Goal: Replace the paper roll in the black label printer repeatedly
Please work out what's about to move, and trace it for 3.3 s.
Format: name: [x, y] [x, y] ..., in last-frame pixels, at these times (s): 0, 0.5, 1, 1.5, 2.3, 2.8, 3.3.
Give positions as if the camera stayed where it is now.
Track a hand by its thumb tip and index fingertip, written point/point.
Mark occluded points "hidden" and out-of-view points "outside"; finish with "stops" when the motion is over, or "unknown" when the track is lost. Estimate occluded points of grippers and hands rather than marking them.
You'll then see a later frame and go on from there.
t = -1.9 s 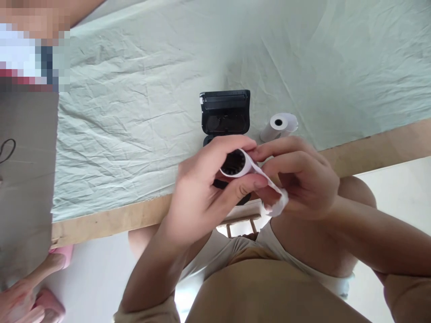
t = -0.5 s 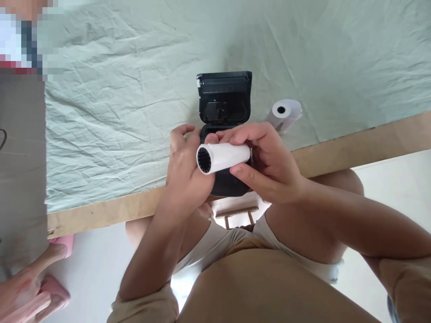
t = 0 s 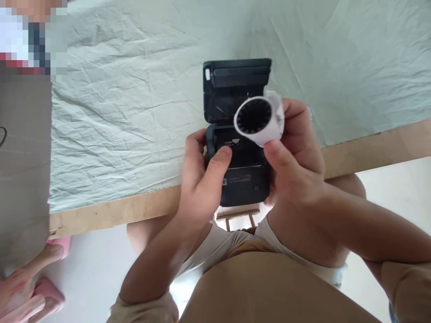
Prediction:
black label printer: [240, 146] [245, 152] stops
thin paper roll with wide black core: [260, 120] [259, 143] [258, 142] [247, 150] [256, 159] [253, 157] [251, 156]
right hand: [264, 148]/[254, 121] [259, 156]/[269, 148] [262, 151]/[265, 149] [253, 146]/[256, 151] [258, 190]/[266, 203] [259, 203]/[259, 207] [305, 150]/[319, 113]

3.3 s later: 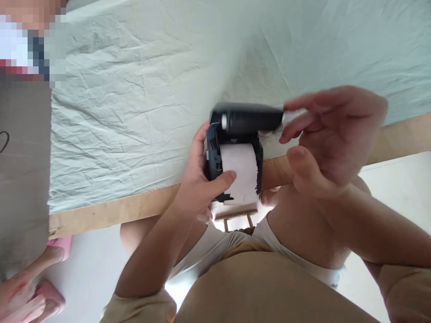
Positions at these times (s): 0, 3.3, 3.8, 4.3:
thin paper roll with wide black core: [238, 158] [313, 90] [318, 88] [318, 88]
thick paper roll with narrow core: [286, 121] [286, 121] [276, 119] hidden
right hand: [283, 152]/[291, 118] [301, 112]/[310, 71] [260, 131]/[263, 109] [279, 147]/[279, 115]

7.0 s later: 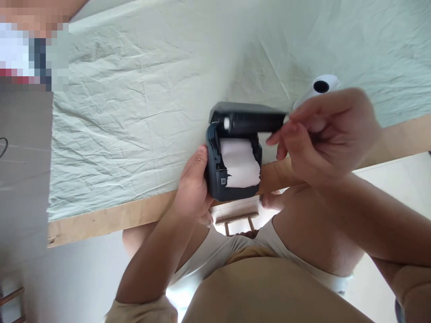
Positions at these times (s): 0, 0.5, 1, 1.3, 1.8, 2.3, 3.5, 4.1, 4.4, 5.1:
thin paper roll with wide black core: [318, 90] [318, 90] [318, 90] [318, 90] [314, 97] [248, 147] [234, 158] [239, 182] [235, 185] [231, 180]
thick paper roll with narrow core: [236, 151] [239, 152] [289, 115] [273, 119] stops
right hand: [270, 128]/[271, 130] [249, 155]/[228, 133] [256, 128]/[277, 122] [261, 134]/[262, 113] [300, 103]/[301, 80] [242, 149]/[242, 141] [271, 131]/[280, 76] [271, 120]/[294, 133] [235, 154]/[280, 158] [235, 168]/[271, 148]

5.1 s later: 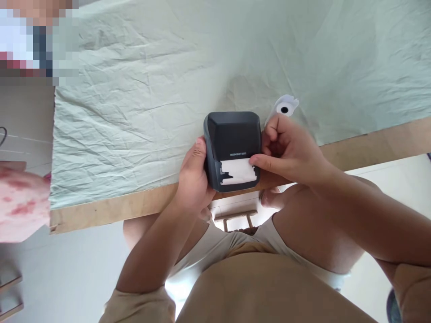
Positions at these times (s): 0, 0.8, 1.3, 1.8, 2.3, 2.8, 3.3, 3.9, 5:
thin paper roll with wide black core: [238, 170] [239, 141] [308, 102] [341, 94] [329, 88] stops
thick paper roll with narrow core: [284, 109] [284, 109] [284, 109] [284, 109] [284, 109] [280, 110] [279, 115] [282, 117] [255, 126]
right hand: [239, 161]/[275, 143] [253, 126]/[256, 138] [269, 137]/[275, 121] [298, 101]/[322, 96] [310, 102]/[328, 84] [276, 124]/[276, 105] [268, 129]/[266, 111] [272, 128]/[264, 108] [256, 139]/[249, 135]

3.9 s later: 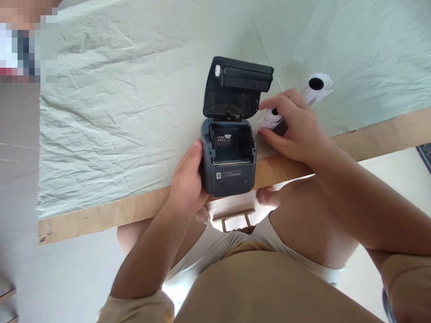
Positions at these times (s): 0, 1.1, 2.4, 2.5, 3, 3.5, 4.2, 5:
thick paper roll with narrow core: [270, 118] [240, 129] [235, 172] [236, 173] [236, 170] [231, 172] [237, 146] [268, 115]
left hand: [206, 128]/[215, 147] [220, 136]/[222, 141] [238, 158]/[217, 135] [234, 154]/[215, 134] [204, 129]/[218, 130] [199, 126]/[212, 144] [205, 126]/[219, 147] [198, 124]/[216, 144]
right hand: [263, 128]/[254, 108] [245, 140]/[237, 136] [257, 138]/[249, 103] [243, 150]/[234, 117] [238, 148]/[228, 115] [241, 157]/[243, 121] [243, 151]/[226, 134] [260, 131]/[264, 104]

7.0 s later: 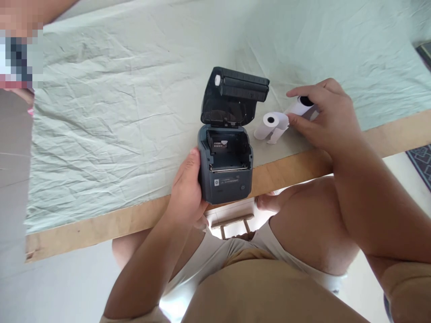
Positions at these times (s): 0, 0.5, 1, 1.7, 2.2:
black label printer: [226, 153] [224, 157] [221, 157] [222, 158] [225, 163]
thin paper roll with wide black core: [301, 107] [228, 155] [214, 160] [224, 160] [229, 189]
left hand: [195, 136]/[214, 152] [219, 144]/[221, 152] [214, 148]/[219, 155] [231, 169]/[207, 139] [222, 156]/[214, 145]
right hand: [281, 119]/[283, 96] [248, 158]/[225, 154] [237, 155]/[235, 169] [267, 140]/[269, 113] [231, 165]/[268, 165]

